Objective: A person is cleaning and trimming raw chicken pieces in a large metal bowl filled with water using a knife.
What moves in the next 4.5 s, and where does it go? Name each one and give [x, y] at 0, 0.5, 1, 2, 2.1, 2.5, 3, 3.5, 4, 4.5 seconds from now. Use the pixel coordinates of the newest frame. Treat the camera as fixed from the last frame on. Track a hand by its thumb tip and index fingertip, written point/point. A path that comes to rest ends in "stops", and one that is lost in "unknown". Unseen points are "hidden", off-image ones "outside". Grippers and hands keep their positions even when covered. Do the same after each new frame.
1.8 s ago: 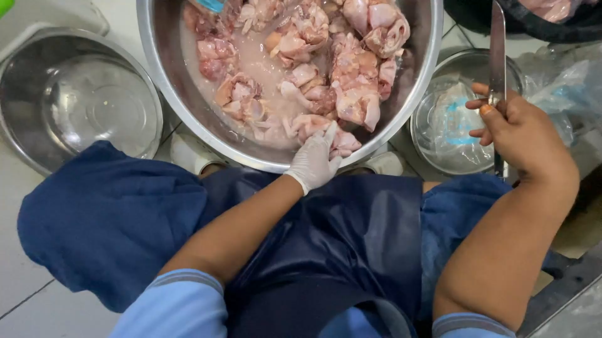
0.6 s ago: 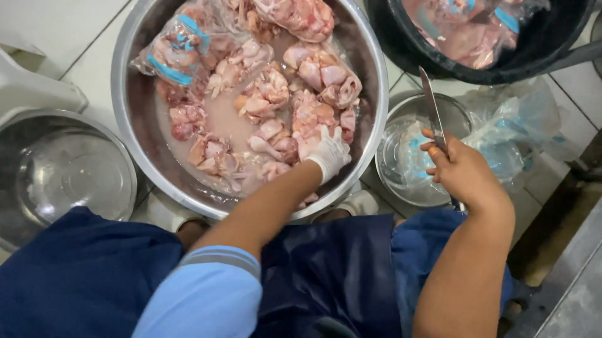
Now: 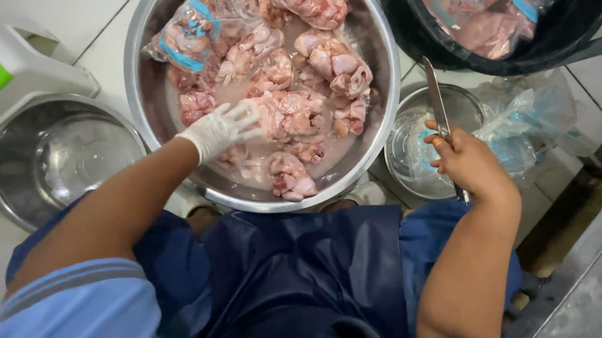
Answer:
long steel knife: [444, 130] [440, 134] [440, 128] [432, 134] [431, 131] [435, 125] [431, 128] [435, 129] [428, 127] [433, 128]
large oblong chicken clump: [285, 115] [282, 113] [334, 119] [321, 124] stops
chicken clump with pale drumstick: [303, 147] [303, 147] [303, 147] [303, 147] [303, 147] [284, 109] [295, 131] [261, 107] [245, 81] [244, 112]
left hand: [225, 138]/[264, 132] [255, 114]/[237, 115] [343, 143]/[321, 144] [279, 121]/[266, 124] [280, 119]/[269, 125] [290, 106]/[283, 120] [314, 146]/[300, 133] [268, 120]/[251, 93] [252, 90]/[233, 60] [314, 151]/[306, 113]
right hand: [439, 138]/[426, 127] [433, 142]/[425, 136] [434, 135]/[427, 128] [424, 137]/[418, 128] [423, 135]/[417, 126] [427, 130]/[421, 121] [423, 136]/[418, 130] [433, 139]/[422, 127] [424, 136]/[416, 125] [428, 136]/[420, 125]

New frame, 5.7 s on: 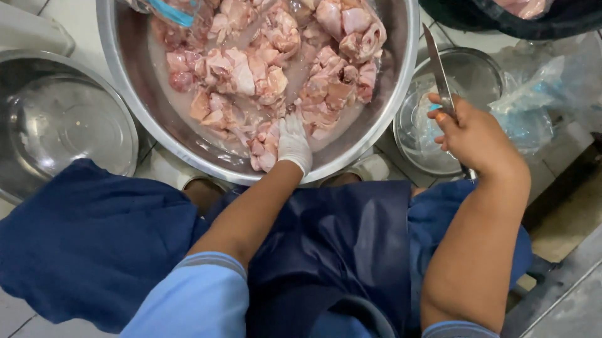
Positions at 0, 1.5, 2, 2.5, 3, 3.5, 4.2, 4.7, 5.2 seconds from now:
long steel knife: [446, 100] [439, 106] [439, 113] [437, 111] [439, 113] [442, 113] [435, 108] [436, 108] [432, 102]
chicken clump with dark red cavity: [268, 146] [307, 136] [302, 138] stops
left hand: [299, 142]/[299, 118] [329, 170]/[328, 143] [275, 145]/[264, 117] [288, 155]/[260, 130] [266, 135]/[261, 141] [259, 136]/[259, 135] [275, 131]/[264, 123] [271, 139]/[258, 121] [253, 126]/[247, 122]
right hand: [441, 113]/[433, 100] [432, 117]/[423, 102] [431, 120]/[424, 109] [431, 118]/[423, 104] [433, 120]/[423, 105] [436, 117]/[425, 101] [428, 117]/[420, 106] [419, 116]/[424, 105] [424, 111]/[424, 101]

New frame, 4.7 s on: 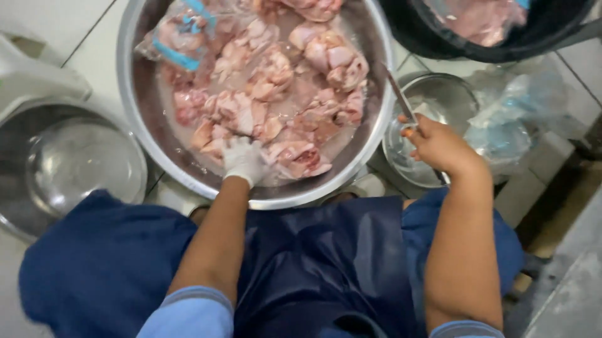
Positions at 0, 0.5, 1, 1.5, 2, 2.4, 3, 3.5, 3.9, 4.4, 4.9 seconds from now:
long steel knife: [414, 124] [410, 119] [413, 122] [408, 124] [405, 123] [414, 130] [406, 134] [399, 126] stops
small chicken clump with orange skin: [211, 140] [209, 140] [215, 138] [222, 151] [242, 149] [225, 152] [216, 142] [216, 140] [219, 141] [226, 152] [213, 146]
left hand: [269, 164]/[256, 149] [251, 154]/[246, 151] [216, 135]/[194, 125] [218, 129]/[201, 134] [266, 157]/[244, 139] [277, 182]/[268, 150] [247, 146]/[208, 143] [242, 143]/[194, 149] [219, 139]/[214, 153] [263, 155]/[237, 131] [267, 156]/[248, 132]
right hand: [399, 131]/[404, 122] [404, 127]/[403, 119] [407, 127]/[404, 121] [402, 132]/[400, 127] [400, 132]/[395, 133] [407, 141]/[403, 139] [398, 139]/[391, 131] [391, 132]/[385, 126] stops

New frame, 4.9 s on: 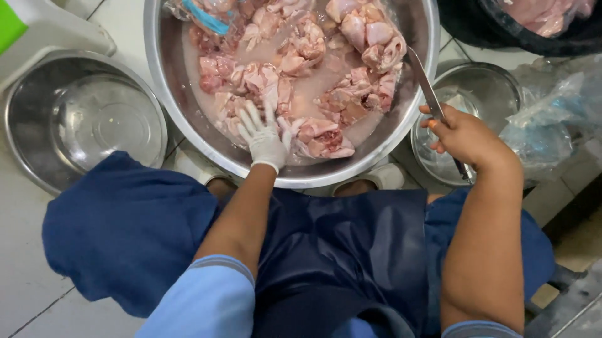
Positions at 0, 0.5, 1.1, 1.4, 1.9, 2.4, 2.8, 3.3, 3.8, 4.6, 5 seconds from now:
chicken clump with dark red cavity: [322, 138] [322, 138] [322, 138] [322, 138] [322, 138] [322, 138] [322, 138] [322, 138] [315, 146] [311, 135] [293, 138]
left hand: [288, 131]/[271, 105] [293, 140]/[290, 129] [275, 123]/[272, 108] [276, 123]/[266, 109] [276, 121]/[269, 126] [266, 125]/[263, 121] [279, 138]/[282, 127] [275, 133]/[278, 129] [277, 144]/[281, 140] [285, 104]/[286, 85] [273, 108]/[258, 94]
right hand: [430, 121]/[421, 109] [434, 123]/[424, 113] [436, 124]/[425, 112] [435, 123]/[424, 112] [440, 121]/[428, 108] [445, 124]/[432, 108] [442, 126]/[430, 111] [439, 122]/[430, 108] [441, 125]/[429, 110] [442, 123]/[430, 109] [430, 129]/[418, 120]

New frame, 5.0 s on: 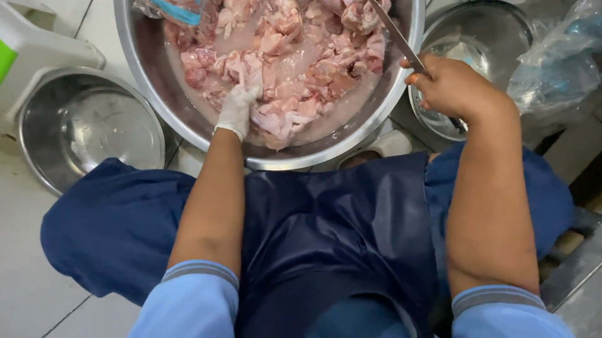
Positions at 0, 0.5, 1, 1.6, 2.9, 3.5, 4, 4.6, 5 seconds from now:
chicken clump with dark red cavity: [286, 117] [306, 126] [310, 124] [302, 125] stops
chicken clump with pale drumstick: [245, 73] [245, 73] [245, 73] [245, 73] [239, 72] [243, 78] [238, 66] [241, 72] [223, 77]
left hand: [259, 89]/[244, 77] [296, 140]/[295, 115] [289, 137]/[289, 106] [302, 96]/[299, 82] [297, 100]/[289, 80] [290, 86]/[289, 79] [279, 100]/[274, 76] [249, 119]/[258, 92] [190, 88]/[198, 71]
right hand: [413, 77]/[402, 71] [407, 80]/[394, 72] [402, 82]/[403, 80] [400, 77]/[399, 81] [412, 68]/[402, 61] stops

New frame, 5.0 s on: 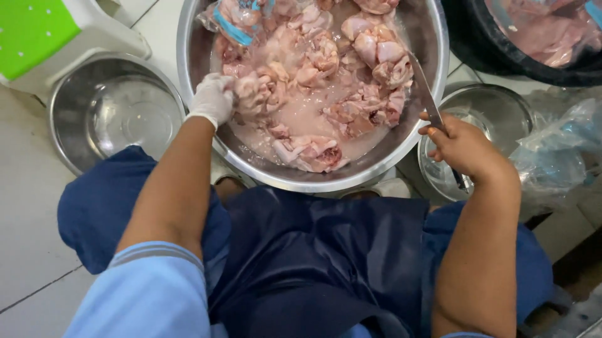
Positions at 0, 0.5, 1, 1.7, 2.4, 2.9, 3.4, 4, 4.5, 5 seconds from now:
large oblong chicken clump: [356, 111] [356, 111] [356, 111] [356, 111] [356, 111] [356, 109] [356, 132] [342, 128] [337, 125] [323, 122]
chicken clump with pale drumstick: [257, 92] [265, 84] [264, 80] [262, 85] stops
left hand: [225, 94]/[236, 81] [267, 85]/[247, 62] [258, 57]/[242, 58] [268, 82]/[250, 64] [308, 126]/[302, 125] [330, 105]/[327, 111] [333, 124]/[329, 117] [375, 153]/[375, 146] [354, 153]/[354, 149] [358, 149]/[357, 141]
right hand: [431, 129]/[421, 117] [427, 130]/[417, 119] [420, 125]/[415, 118] [422, 129]/[416, 123] [424, 127]/[418, 126] [426, 126]/[420, 129] [428, 131]/[421, 129] [431, 131]/[424, 132] [432, 131]/[424, 129] [435, 125]/[428, 119]

